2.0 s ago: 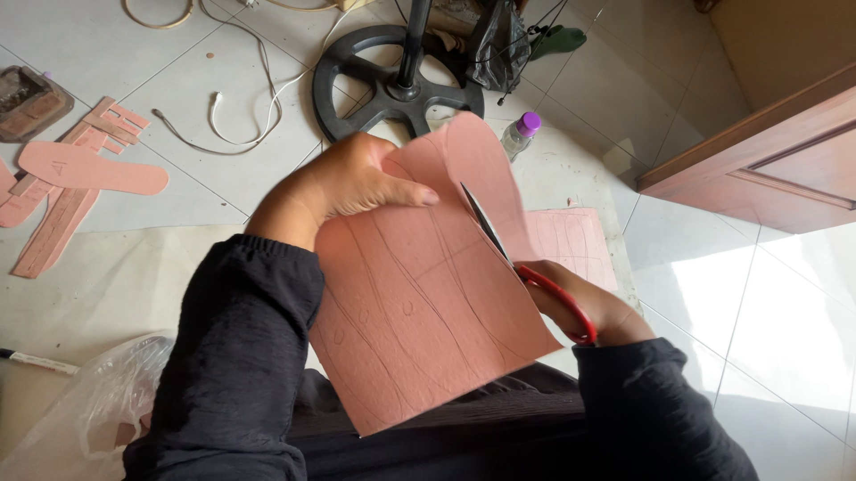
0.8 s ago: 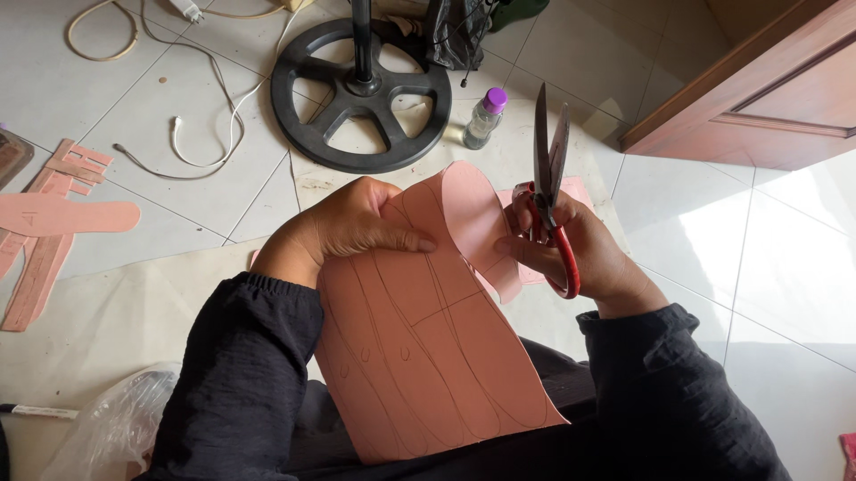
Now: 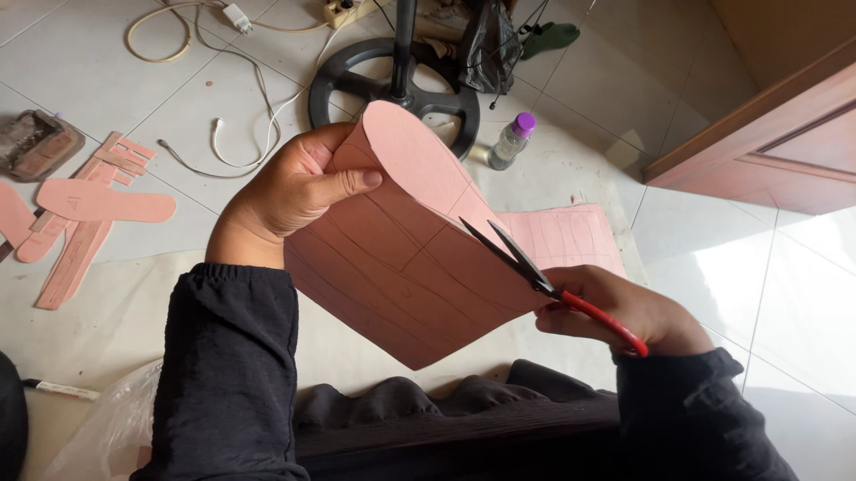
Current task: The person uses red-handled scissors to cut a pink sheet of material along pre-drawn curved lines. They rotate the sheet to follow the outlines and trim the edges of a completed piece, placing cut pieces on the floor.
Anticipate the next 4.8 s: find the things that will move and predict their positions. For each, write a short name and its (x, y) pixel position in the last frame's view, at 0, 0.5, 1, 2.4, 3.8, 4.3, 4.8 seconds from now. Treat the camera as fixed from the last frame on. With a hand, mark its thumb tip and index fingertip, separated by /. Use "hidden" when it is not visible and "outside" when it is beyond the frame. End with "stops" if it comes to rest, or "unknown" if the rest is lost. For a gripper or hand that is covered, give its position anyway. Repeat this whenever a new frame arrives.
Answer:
red-handled scissors: (546, 286) (527, 312) (516, 284) (503, 252) stops
pink sheet with drawn outlines: (401, 261) (408, 298) (443, 323) (450, 329) stops
pink insole cutout: (435, 174) (450, 197) (496, 219) (511, 220) stops
left hand: (377, 176)/(394, 141) (381, 195)/(390, 151) (450, 218)/(440, 195) (462, 202)/(450, 182) (457, 183)/(434, 201) (452, 164)/(441, 188) (455, 163)/(429, 206)
right hand: (537, 323)/(525, 310) (518, 344)/(488, 315) (499, 327)/(492, 313) (513, 331)/(486, 307) (508, 312)/(500, 308) (521, 308)/(496, 312) (506, 305)/(504, 314)

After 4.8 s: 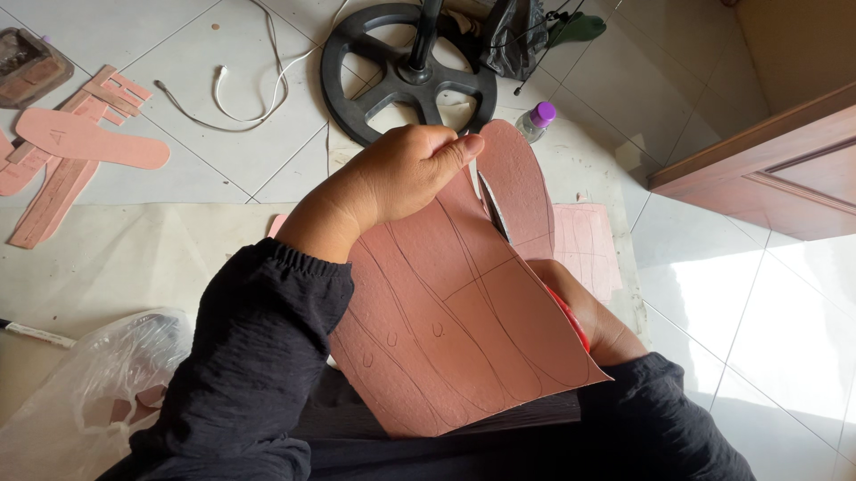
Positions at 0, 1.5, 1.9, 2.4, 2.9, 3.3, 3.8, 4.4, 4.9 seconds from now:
red-handled scissors: (504, 234) (463, 242) (449, 242) (430, 208) (442, 214) (485, 293) (567, 257) (502, 214) (533, 222)
pink sheet with drawn outlines: (448, 310) (417, 298) (403, 295) (401, 272) (412, 275) (416, 273) (423, 236) (437, 259) (450, 275)
pink insole cutout: (524, 203) (484, 218) (474, 224) (453, 196) (463, 209) (477, 210) (461, 178) (465, 213) (489, 226)
left hand: (477, 141)/(442, 183) (456, 158)/(430, 184) (451, 161)/(435, 179) (425, 128)/(422, 141) (439, 142)/(432, 153) (433, 144)/(435, 151) (427, 132)/(423, 137) (441, 176)/(431, 173) (459, 177)/(447, 187)
right hand: (507, 292)/(500, 302) (455, 311)/(456, 312) (437, 309)/(435, 310) (422, 270)/(427, 274) (437, 277)/(437, 278) (461, 312)/(458, 304) (557, 272)/(573, 283) (489, 234)/(501, 235) (508, 246)/(521, 241)

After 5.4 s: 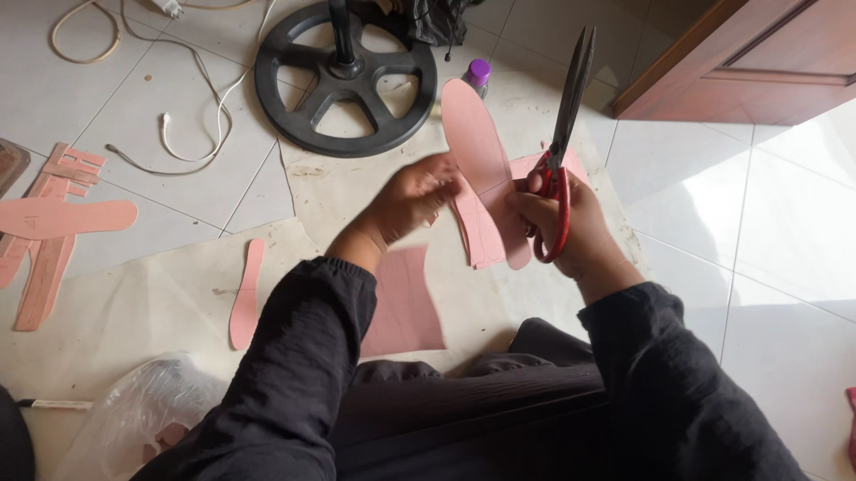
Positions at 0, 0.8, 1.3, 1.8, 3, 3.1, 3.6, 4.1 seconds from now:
red-handled scissors: (554, 166) (571, 190) (543, 208) (543, 210) (543, 209) (542, 207) (546, 222) (545, 208)
pink insole cutout: (487, 171) (460, 97) (491, 114) (490, 115) (486, 115) (486, 112) (481, 111) (493, 125)
left hand: (460, 178)/(471, 163) (470, 133)/(485, 121) (488, 134)/(505, 129) (494, 134)/(498, 142) (489, 130)/(495, 139) (488, 128)/(495, 139) (485, 129)/(493, 138) (494, 139)/(506, 141)
right hand: (513, 201)/(535, 193) (523, 211)/(539, 213) (519, 242)/(512, 221) (521, 243)/(514, 231) (522, 240)/(520, 242) (522, 242)/(521, 243) (510, 236)/(526, 252) (517, 227)/(522, 244)

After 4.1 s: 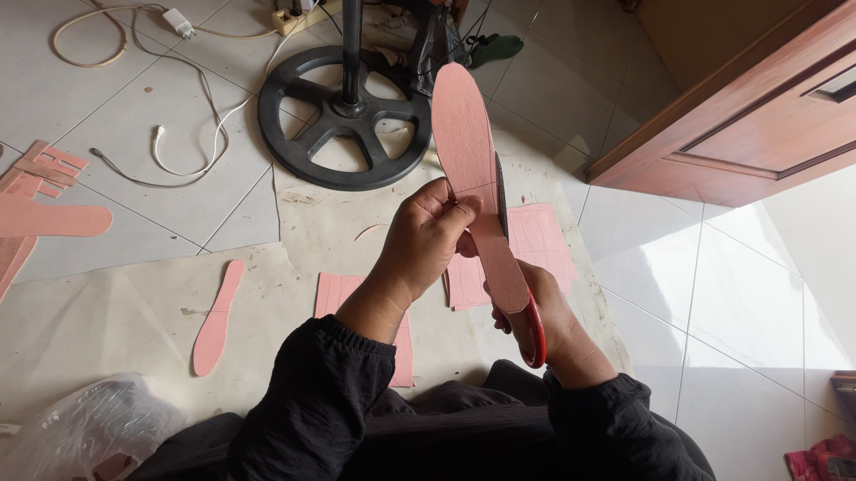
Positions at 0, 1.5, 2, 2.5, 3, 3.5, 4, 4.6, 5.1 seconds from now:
red-handled scissors: (515, 263) (499, 231) (488, 217) (485, 212) (482, 220) (492, 223) (488, 217) (497, 222) (509, 238)
pink insole cutout: (476, 186) (475, 212) (469, 210) (462, 206) (462, 219) (475, 226) (476, 229) (487, 235) (494, 247)
left hand: (476, 198)/(486, 201) (462, 189)/(472, 199) (453, 192)/(467, 197) (450, 184)/(461, 194) (439, 175)/(450, 185) (455, 183)/(464, 195) (454, 185)/(468, 192) (462, 194)/(478, 199) (471, 203)/(487, 211)
right hand: (488, 278)/(491, 294) (491, 288)/(496, 303) (478, 257)/(472, 275) (474, 263)/(485, 287) (473, 274)/(482, 293) (481, 269)/(488, 293) (477, 270)/(486, 296) (485, 263)/(493, 286) (490, 266)/(484, 274)

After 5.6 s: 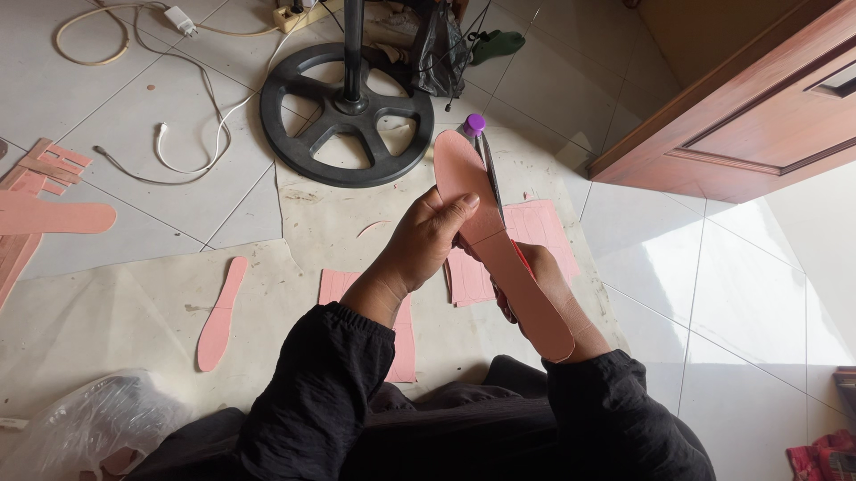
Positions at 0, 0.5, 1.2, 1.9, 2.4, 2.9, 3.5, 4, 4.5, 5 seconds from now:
red-handled scissors: (507, 234) (510, 238) (552, 222) (532, 267) (513, 282) (506, 293) (497, 299) (513, 294) (519, 283) (495, 239)
pink sheet with drawn outlines: (395, 327) (395, 327) (395, 327) (395, 327) (395, 327) (395, 327) (395, 327) (395, 327) (380, 329) (413, 223)
pink insole cutout: (492, 240) (495, 253) (484, 231) (196, 311) (228, 303) (210, 299) (260, 301) (258, 305) (271, 308) (271, 308)
pink insole cutout: (222, 314) (222, 314) (222, 314) (222, 314) (225, 286) (199, 285) (270, 299) (255, 310) (262, 324) (262, 324)
left hand: (471, 195)/(483, 208) (478, 205)/(489, 214) (506, 218)/(497, 214) (236, 321)/(201, 321) (252, 306)/(251, 295) (265, 311)/(219, 312) (280, 327)/(250, 311) (266, 324)/(231, 320) (367, 330)/(306, 324) (351, 196)/(345, 200)
right hand: (491, 254)/(481, 271) (492, 249)/(483, 264) (518, 248)/(520, 248) (507, 298)/(532, 298) (496, 313)/(530, 308) (493, 322)/(523, 315) (482, 324)/(514, 310) (502, 316)/(536, 314) (505, 307)/(539, 307) (478, 262)/(498, 260)

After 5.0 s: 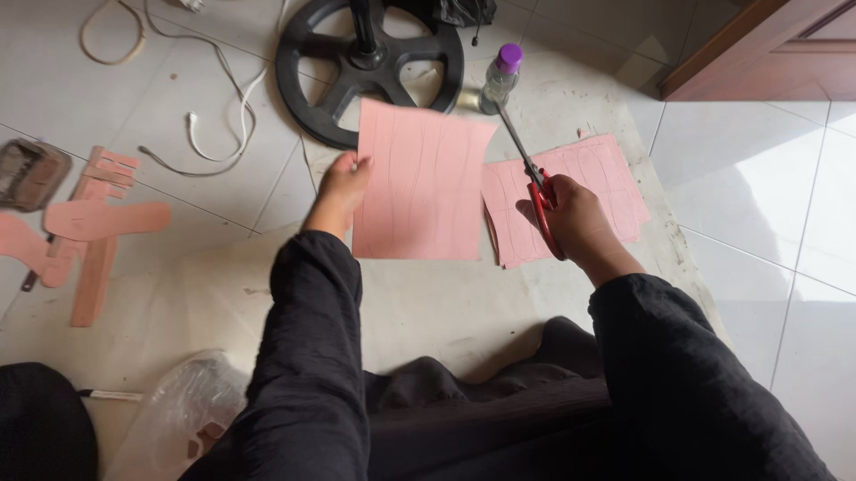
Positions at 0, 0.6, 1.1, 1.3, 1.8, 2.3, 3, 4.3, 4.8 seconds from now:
red-handled scissors: (538, 180) (636, 58) (639, 65) (584, 107) (535, 122) (517, 156) (520, 150) (533, 153) (529, 149)
pink sheet with drawn outlines: (421, 183) (508, 8) outside outside hidden hidden hidden outside outside
left hand: (376, 153)/(372, 158) (270, 145)/(349, 81) (447, 136)/(462, 118) (447, 118)/(457, 114) (438, 126)/(458, 116) (449, 139)/(466, 147) (444, 144)/(450, 154) (467, 139)/(491, 136) (466, 138)/(489, 131)
right hand: (519, 208)/(543, 204) (567, 90)/(598, 86) (567, 101)/(583, 106) (524, 132)/(551, 136) (500, 155)/(511, 163) (497, 188)/(487, 185) (496, 188)/(500, 179) (516, 182)/(509, 185) (518, 179)/(512, 193)

